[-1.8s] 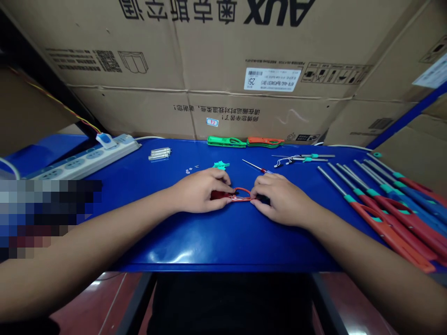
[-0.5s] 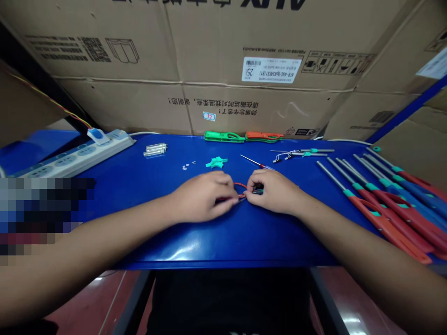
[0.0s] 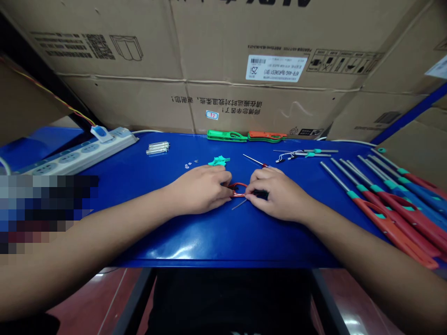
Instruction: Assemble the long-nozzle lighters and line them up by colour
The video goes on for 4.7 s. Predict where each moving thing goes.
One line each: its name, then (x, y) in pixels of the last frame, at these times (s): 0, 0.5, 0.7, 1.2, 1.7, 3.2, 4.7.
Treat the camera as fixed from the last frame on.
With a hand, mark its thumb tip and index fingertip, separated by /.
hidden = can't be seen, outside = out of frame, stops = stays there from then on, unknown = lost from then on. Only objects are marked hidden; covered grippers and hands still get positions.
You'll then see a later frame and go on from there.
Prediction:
teal plastic trigger: (219, 160) (219, 160) (219, 160) (219, 160) (219, 160) (219, 160) (214, 150)
left hand: (232, 198)/(228, 197) (234, 199)/(226, 199) (233, 199)/(230, 198) (231, 199)/(234, 199) (230, 198)/(236, 199) (228, 198)/(234, 200) (219, 154)/(215, 151)
right hand: (248, 193)/(247, 197) (247, 196)/(243, 197) (244, 195)/(240, 197) (243, 196)/(239, 197) (241, 195)/(240, 197) (274, 162)/(269, 161) (251, 173)/(248, 168)

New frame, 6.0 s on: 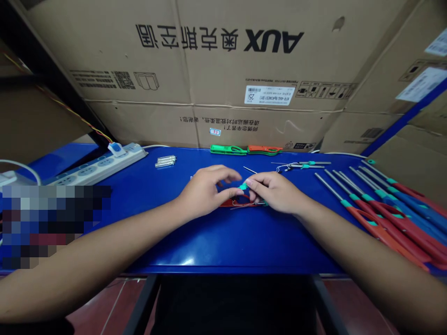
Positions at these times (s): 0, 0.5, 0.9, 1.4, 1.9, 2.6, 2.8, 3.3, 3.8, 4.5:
teal plastic trigger: (243, 187) (240, 186) (242, 198) (241, 199) (238, 200) (236, 200) (235, 200) (235, 199) (240, 201) (240, 201)
left hand: (244, 192)/(241, 181) (238, 183)/(232, 190) (237, 213)/(238, 214) (238, 195)/(237, 197) (229, 198)/(230, 200) (230, 197)/(229, 200) (229, 196)/(232, 199) (234, 191)/(241, 193) (220, 175)/(223, 174) (167, 167)/(166, 163)
right hand: (243, 182)/(248, 196) (251, 192)/(247, 192) (252, 200)/(248, 202) (252, 202)/(249, 205) (249, 204)/(248, 207) (248, 203)/(244, 208) (239, 204)/(241, 207) (238, 202)/(243, 205) (251, 184)/(255, 190) (254, 182)/(254, 186)

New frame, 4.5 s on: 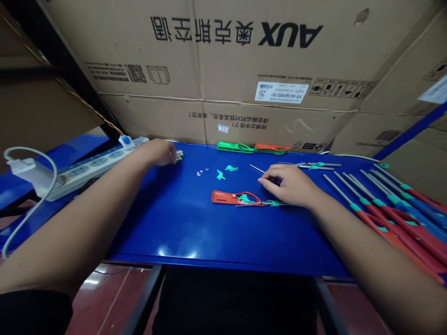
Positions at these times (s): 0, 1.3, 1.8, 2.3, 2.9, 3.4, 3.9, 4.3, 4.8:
clear gas tank: (175, 158) (207, 239) (207, 239) (207, 239) (235, 196) (235, 196) (233, 197) (235, 197) (226, 197)
left hand: (174, 162)/(173, 157) (202, 179)/(194, 181) (242, 188)/(234, 194) (242, 211)/(226, 210) (240, 202)/(243, 199) (237, 194)/(243, 195) (233, 192)/(237, 193) (233, 193)/(237, 192) (220, 171)/(218, 173)
right hand: (260, 181)/(261, 184) (250, 190)/(248, 192) (239, 187)/(242, 197) (248, 188)/(251, 195) (249, 198)/(247, 201) (249, 196)/(247, 201) (247, 199)/(248, 207) (248, 200)/(247, 205) (241, 197)/(237, 200)

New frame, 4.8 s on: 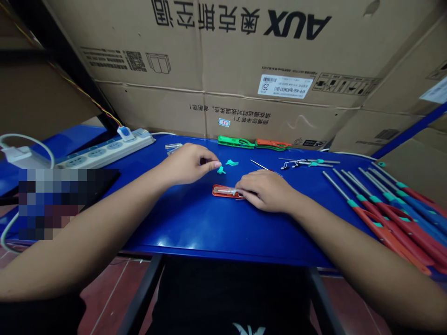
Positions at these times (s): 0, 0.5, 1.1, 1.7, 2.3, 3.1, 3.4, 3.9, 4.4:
left hand: (220, 165)/(218, 167) (226, 190)/(225, 193) (231, 195)/(231, 194) (229, 195)/(231, 190) stops

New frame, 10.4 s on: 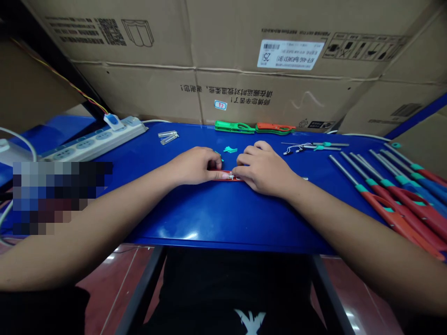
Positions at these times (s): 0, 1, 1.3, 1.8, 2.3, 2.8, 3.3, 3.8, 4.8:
orange lighter body with metal nozzle: (236, 178) (238, 176) (245, 175) stops
left hand: (230, 177)/(220, 173) (229, 172)/(225, 175) (228, 173)/(227, 173) (229, 172)/(231, 171) (227, 171)/(241, 177) (230, 172)/(239, 178) (224, 172)/(241, 179) (226, 173)/(241, 179) (214, 145)/(216, 148)
right hand: (238, 173)/(235, 175) (244, 180)/(235, 177) (267, 168)/(267, 168) (255, 180)/(252, 175) (250, 180)/(252, 178) (248, 179)/(249, 178) (248, 178)/(248, 179) (267, 155)/(265, 157) (289, 127)/(287, 127)

